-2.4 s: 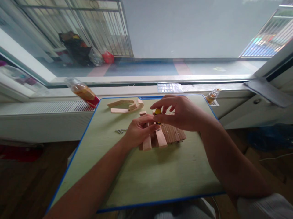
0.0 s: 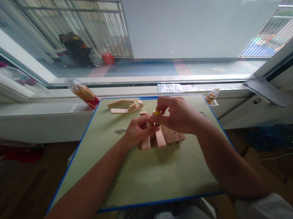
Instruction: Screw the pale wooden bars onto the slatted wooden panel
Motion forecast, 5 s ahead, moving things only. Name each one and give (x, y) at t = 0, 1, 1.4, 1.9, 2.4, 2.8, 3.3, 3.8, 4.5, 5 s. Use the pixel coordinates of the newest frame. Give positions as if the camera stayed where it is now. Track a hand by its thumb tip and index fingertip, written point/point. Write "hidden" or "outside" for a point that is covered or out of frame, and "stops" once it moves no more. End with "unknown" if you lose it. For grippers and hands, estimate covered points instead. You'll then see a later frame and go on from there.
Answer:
right hand: (154, 117)/(160, 116) (156, 115)/(153, 116) (153, 117)/(157, 116) (153, 114)/(161, 114) (156, 116)/(154, 116) (154, 116)/(156, 117) (152, 116)/(159, 116) (152, 117)/(156, 114) (152, 117)/(156, 116) (153, 117)/(160, 114)

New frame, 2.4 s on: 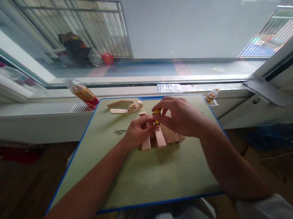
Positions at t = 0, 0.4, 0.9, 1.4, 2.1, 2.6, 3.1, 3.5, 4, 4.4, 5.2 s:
right hand: (156, 116)/(154, 116) (154, 116)/(156, 117) (152, 117)/(159, 116) (152, 117)/(156, 115) (152, 117)/(156, 116) (153, 118)/(160, 114) (156, 118)/(154, 114) (155, 117)/(158, 117) (152, 116)/(164, 115) (157, 120)/(154, 116) (153, 119)/(161, 116)

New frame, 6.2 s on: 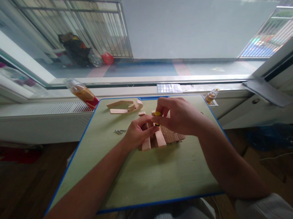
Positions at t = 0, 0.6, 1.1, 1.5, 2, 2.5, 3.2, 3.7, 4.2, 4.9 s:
left hand: (160, 130)/(158, 124) (159, 128)/(159, 123) (159, 129)/(158, 123) (159, 128)/(159, 122) (160, 128)/(159, 125) (160, 130)/(158, 124) (160, 128)/(159, 123) (160, 128)/(158, 125) (159, 130)/(157, 124) (162, 138)/(158, 125)
right hand: (156, 118)/(160, 117) (153, 117)/(157, 113) (152, 118)/(160, 116) (152, 117)/(161, 115) (154, 118)/(156, 118) (154, 118)/(161, 117) (152, 119)/(159, 116) (155, 119)/(156, 117) (154, 120)/(159, 118) (156, 126)/(165, 124)

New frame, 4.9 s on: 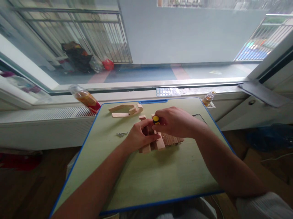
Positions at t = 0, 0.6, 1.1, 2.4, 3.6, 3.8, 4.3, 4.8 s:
yellow and black screwdriver: (156, 121) (180, 120) (180, 120) (180, 115) (171, 118) (171, 118) (174, 124) (172, 126)
pale hooked wooden bar: (126, 114) (128, 113) (129, 113) (170, 130) (168, 134) stops
left hand: (162, 138)/(158, 126) (143, 118)/(142, 114) (127, 118)/(127, 114) (160, 143)/(169, 135) (145, 129)/(140, 117) (144, 129)/(140, 117) (143, 129)/(139, 118) (144, 130)/(139, 119)
right hand: (156, 127)/(164, 125) (175, 113)/(179, 120) (176, 114)/(179, 119) (174, 118)/(175, 120) (166, 119)/(164, 115) (166, 119)/(164, 114) (167, 130)/(164, 123) (165, 131)/(162, 124)

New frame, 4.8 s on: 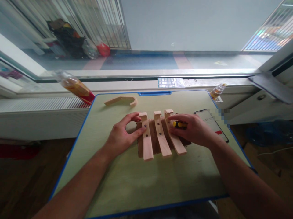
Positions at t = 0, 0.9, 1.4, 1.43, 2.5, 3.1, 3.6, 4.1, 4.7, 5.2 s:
yellow and black screwdriver: (179, 124) (188, 122) (192, 120) (192, 121) (180, 121) (177, 122) stops
small silver screw: hidden hidden (159, 123) (164, 124) (170, 124) (167, 122) (167, 122) (168, 122) (168, 123) hidden
left hand: (146, 128)/(140, 114) (124, 130)/(123, 132) (160, 128)/(158, 127) (164, 129)/(162, 128) (172, 130)/(169, 123) (169, 131)/(165, 122) stops
right hand: (171, 130)/(168, 121) (177, 127)/(178, 122) (179, 123)/(178, 121) (179, 124)/(177, 121) (177, 123)/(173, 121) (170, 124)/(173, 126) (170, 124)/(175, 127) (169, 124)/(169, 122) (171, 122)/(172, 121) (170, 123)/(171, 123)

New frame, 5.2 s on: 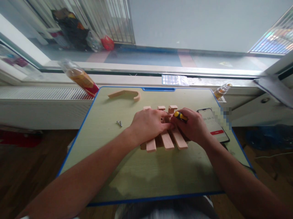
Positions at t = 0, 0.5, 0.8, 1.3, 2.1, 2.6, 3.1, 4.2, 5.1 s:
yellow and black screwdriver: (180, 116) (178, 117) (178, 117) (192, 108) (193, 99) (188, 101) (188, 103) (185, 102) (185, 102)
small silver screw: hidden hidden hidden (172, 119) (177, 116) (178, 116) (176, 117) stops
left hand: (173, 125)/(170, 117) (172, 124)/(170, 117) (172, 124)/(169, 117) (173, 126)/(170, 118) (176, 117)/(175, 117) (175, 118)/(173, 118) stops
right hand: (174, 118)/(175, 118) (173, 120)/(176, 120) (173, 119)/(177, 122) (181, 114)/(181, 113) (190, 103)/(193, 102) (186, 105)/(188, 103) (186, 108)/(185, 106) (181, 104)/(183, 102) (181, 107)/(183, 103)

